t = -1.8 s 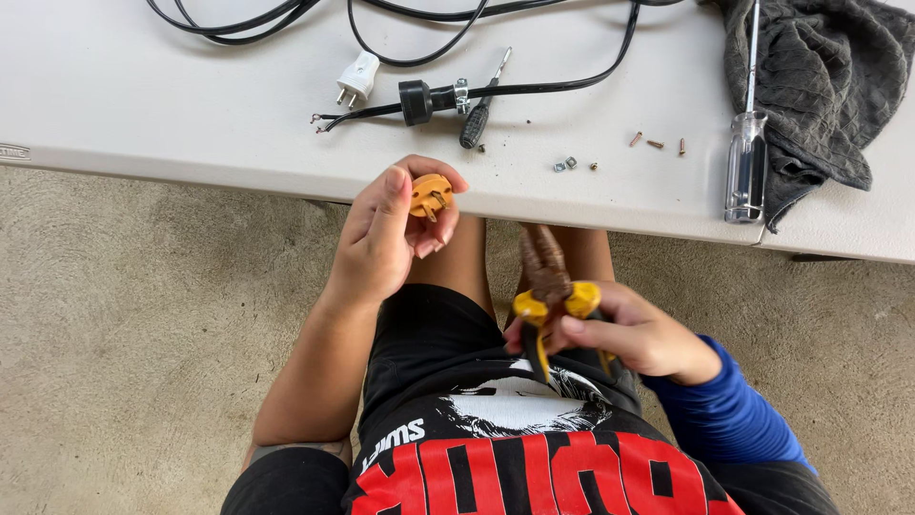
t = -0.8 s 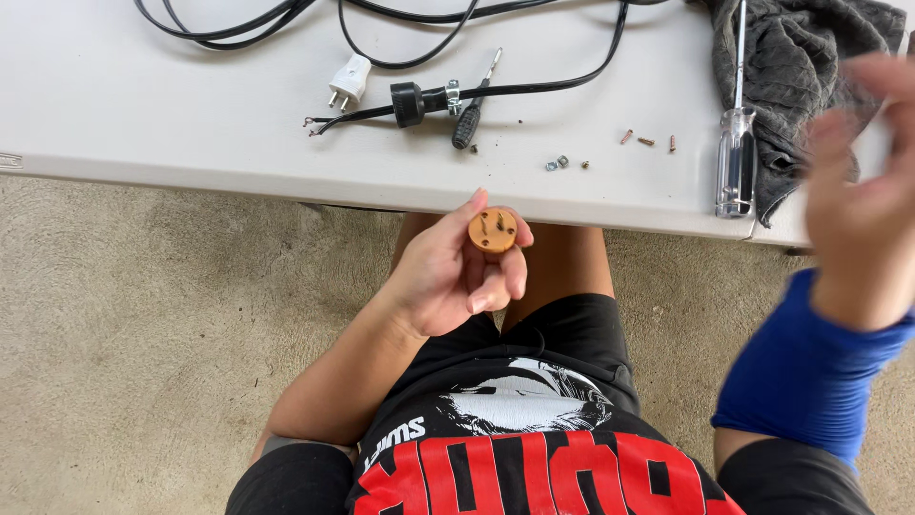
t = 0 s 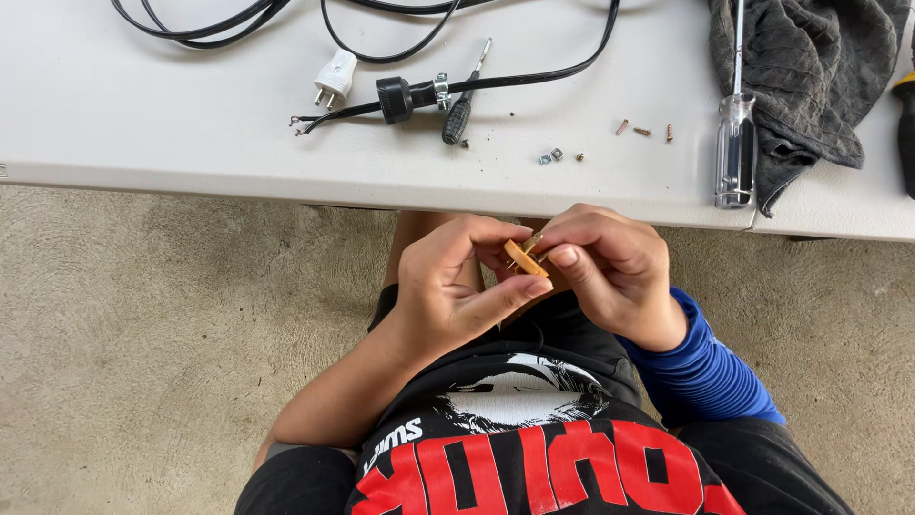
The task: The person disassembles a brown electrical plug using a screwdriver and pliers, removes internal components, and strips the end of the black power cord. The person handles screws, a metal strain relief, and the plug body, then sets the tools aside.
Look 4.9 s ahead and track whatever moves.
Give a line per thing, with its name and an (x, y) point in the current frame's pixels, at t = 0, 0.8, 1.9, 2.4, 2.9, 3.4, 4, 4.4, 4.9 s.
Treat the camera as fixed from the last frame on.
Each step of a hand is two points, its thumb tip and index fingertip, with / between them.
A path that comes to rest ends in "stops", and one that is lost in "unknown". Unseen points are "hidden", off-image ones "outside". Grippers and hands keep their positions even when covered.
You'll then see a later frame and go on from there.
round orange-brown plug insert: (526, 257) (696, 81) stops
black plug housing: (402, 99) (402, 99) (422, 107) (309, 109) (243, 102) (245, 96) (251, 106) (208, 97) (254, 94)
metal strain relief clamp: (442, 92) (442, 92) (442, 92) (471, 61) (435, 96) (436, 57) (602, 39) stops
black power cord: (532, 79) (532, 79) (479, 91) (439, 69) (409, 87) (401, 56) (498, 69) (521, 51) (548, 76)
left hand: (543, 281)/(522, 231) (443, 209)/(454, 243) (435, 139)/(421, 74) (330, 126)/(306, 84) (243, 93)/(260, 96) (251, 96)/(257, 84) (256, 97)/(270, 91) (216, 79)/(219, 72) (294, 100)/(265, 69)
right hand: (550, 243)/(545, 242) (714, 106)/(707, 99) (495, 94)/(478, 68) (507, 58)/(494, 41) (468, 91)/(457, 80) (460, 60)/outside (295, 128)/(283, 87) (309, 104)/(330, 69) (407, 127)/(394, 108)

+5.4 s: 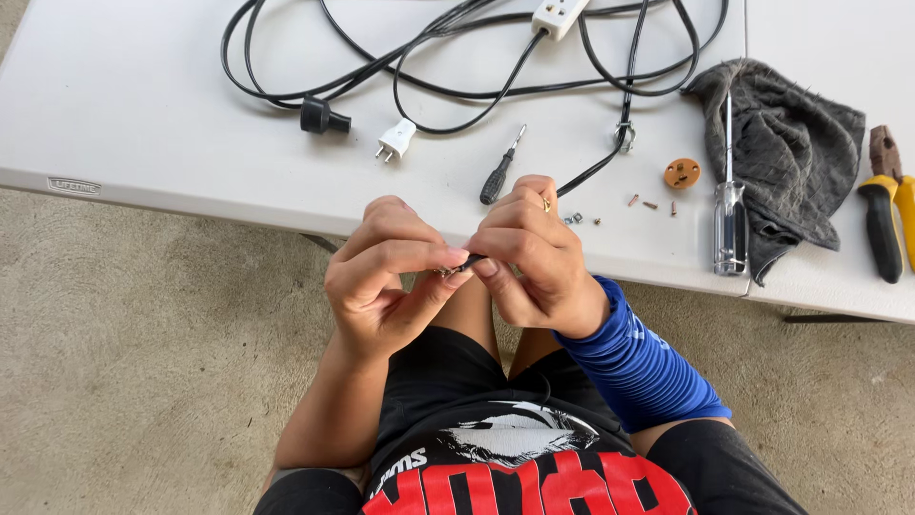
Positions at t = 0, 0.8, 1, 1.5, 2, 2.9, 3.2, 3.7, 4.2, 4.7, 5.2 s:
metal strain relief clamp: (625, 136) (625, 136) (625, 136) (625, 136) (625, 136) (490, 243) (465, 277) (319, 157) (320, 148) stops
black power cord: (588, 173) (588, 180) (591, 179) (592, 183) (550, 192) (586, 189) (578, 188) (595, 153) (589, 163) (584, 161) (571, 154)
left hand: (476, 265)/(458, 252) (455, 238)/(481, 241) (455, 239)/(482, 241) (478, 264)/(481, 234) (429, 214)/(429, 206) (469, 240)/(467, 226) (448, 281)/(440, 261) (311, 153)/(305, 142) (453, 269)/(431, 225) (485, 265)/(482, 250) (480, 258)/(478, 272)
right hand: (476, 255)/(476, 244) (514, 249)/(509, 251) (517, 247)/(508, 252) (500, 251)/(497, 246) (632, 148)/(625, 105) (493, 269)/(492, 212) (507, 264)/(496, 238) (518, 215)/(515, 185) (520, 228)/(511, 201) (522, 246)/(516, 230) (514, 251)/(519, 242)

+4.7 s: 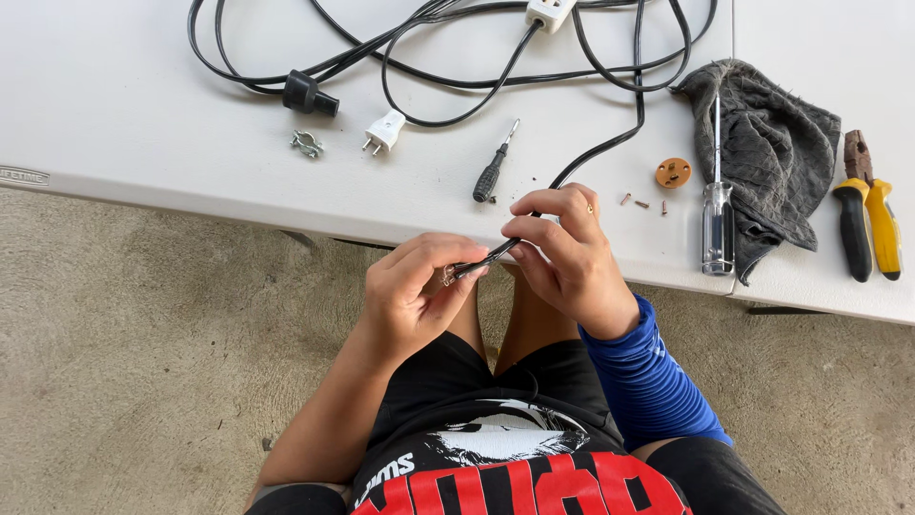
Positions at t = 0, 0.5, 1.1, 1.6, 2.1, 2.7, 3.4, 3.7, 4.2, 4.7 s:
black power cord: (580, 160) (566, 151) (536, 141) (518, 162) (523, 177) (529, 184) (548, 195) (567, 203) (540, 193) (535, 190)
left hand: (480, 266)/(478, 251) (473, 258)/(471, 272) (503, 291)/(506, 296) (487, 273)/(499, 275) (513, 295)/(508, 307) (532, 312)/(526, 329) (532, 303)/(519, 319) (586, 350)/(586, 322) (580, 316)/(575, 308) (585, 313)/(576, 307)
right hand: (516, 245)/(511, 230) (508, 251)/(513, 242) (518, 246)/(518, 214) (522, 303)/(516, 299) (561, 296)/(557, 313) (557, 316)/(555, 343) (583, 330)/(596, 354) (583, 354)/(600, 359) (617, 311)/(623, 291) (613, 327)/(624, 322)

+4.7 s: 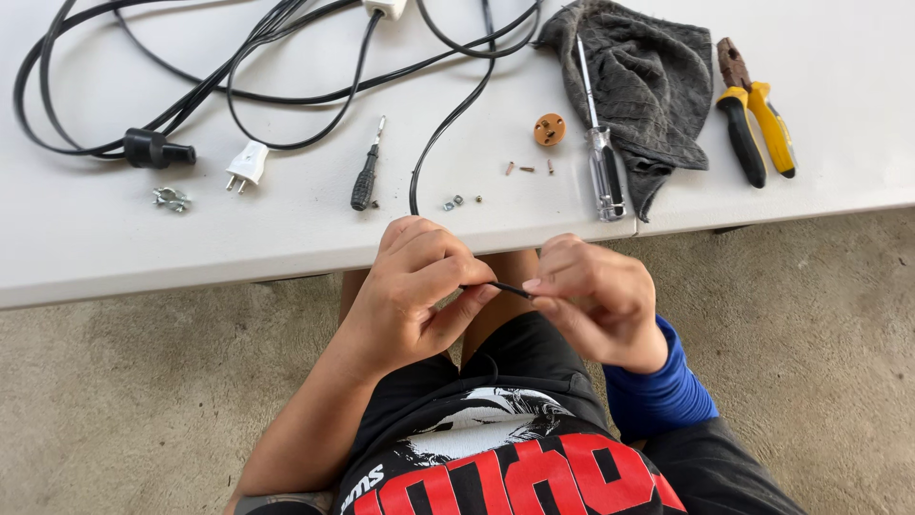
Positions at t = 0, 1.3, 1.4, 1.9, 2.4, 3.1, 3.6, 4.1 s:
yellow and black pliers: (748, 102) (625, 230) (580, 247) (538, 240) (522, 230) (520, 231) (535, 239) (545, 243)
black power cord: (415, 179) (433, 146) (434, 143) (435, 146) (438, 154) (436, 156) (430, 163) (410, 166)
left hand: (497, 288)/(484, 285) (452, 199)/(447, 208) (452, 199)/(447, 208) (455, 203)/(453, 216) (476, 209)/(472, 224) (473, 209)/(466, 233) (483, 216)/(475, 236) (500, 221)/(489, 234)
right hand: (530, 294)/(536, 288) (627, 255)/(609, 276) (578, 274)/(564, 292) (538, 282)/(519, 272) (525, 274)/(502, 269) (525, 275)/(512, 268) (529, 275)/(521, 244) (543, 269)/(532, 274)

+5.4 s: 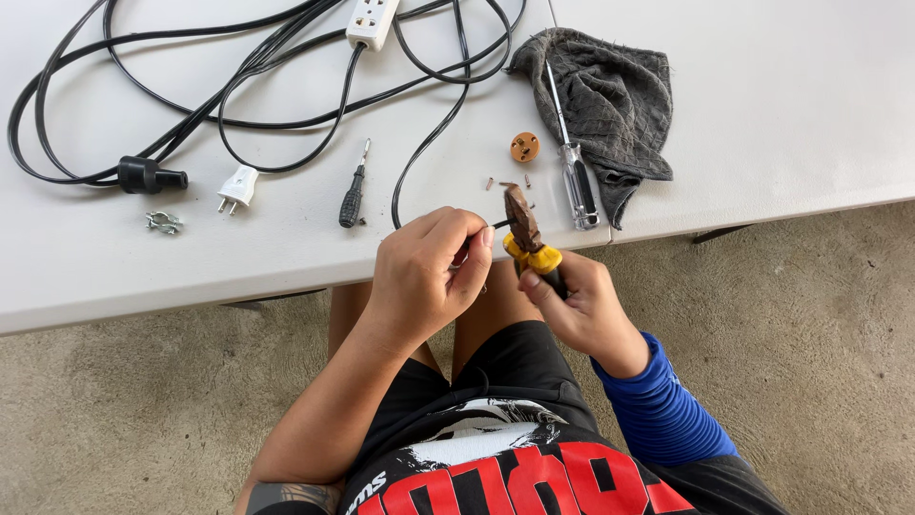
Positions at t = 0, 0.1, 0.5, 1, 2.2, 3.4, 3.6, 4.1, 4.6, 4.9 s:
black power cord: (400, 180) (402, 181) (412, 183) (394, 187) (414, 193) (403, 190) (401, 191) (394, 190) (390, 191) (387, 193)
left hand: (488, 229)/(476, 243) (490, 232)/(478, 246) (490, 269)/(462, 235) (511, 284)/(516, 289) (454, 243)/(416, 236) (478, 240)/(472, 236) stops
right hand: (526, 276)/(525, 279) (526, 279)/(523, 284) (537, 278)/(532, 299) (537, 261)/(532, 295) (525, 279)/(535, 306) (511, 282)/(501, 258) (512, 282)/(502, 260) (515, 281)/(503, 268) (517, 277)/(518, 271) (515, 271)/(521, 270)

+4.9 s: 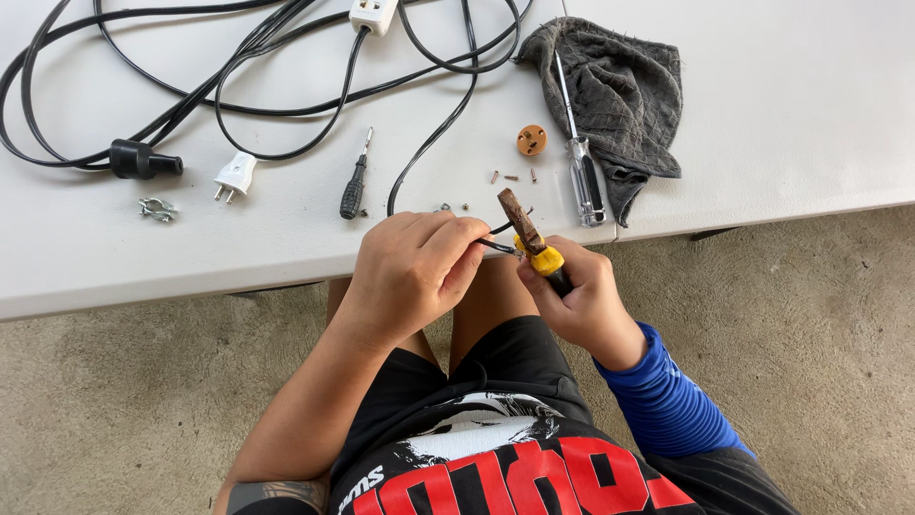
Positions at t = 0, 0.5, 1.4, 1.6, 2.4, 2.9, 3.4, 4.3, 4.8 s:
yellow and black pliers: (539, 255) (526, 254) (535, 228) (521, 244) (533, 249) (553, 233) (538, 271) (537, 251) (553, 223)
black power cord: (395, 186) (403, 185) (415, 185) (409, 194) (386, 198) (386, 188) (408, 190) (400, 193) (412, 194)
left hand: (482, 240)/(479, 234) (476, 238)/(475, 232) (526, 293)/(523, 298) (528, 303)/(533, 316) (481, 306)/(433, 318) (474, 340)/(472, 318) (493, 310)/(488, 315) (472, 299)/(421, 293) (498, 310)/(507, 292)
right hand: (521, 268)/(528, 267) (513, 275)/(509, 229) (549, 251)/(547, 290) (539, 257)/(545, 302) (565, 266)/(587, 307) (544, 288)/(531, 293) (515, 326)/(518, 324) (529, 305)/(527, 309) (542, 282)/(542, 289)

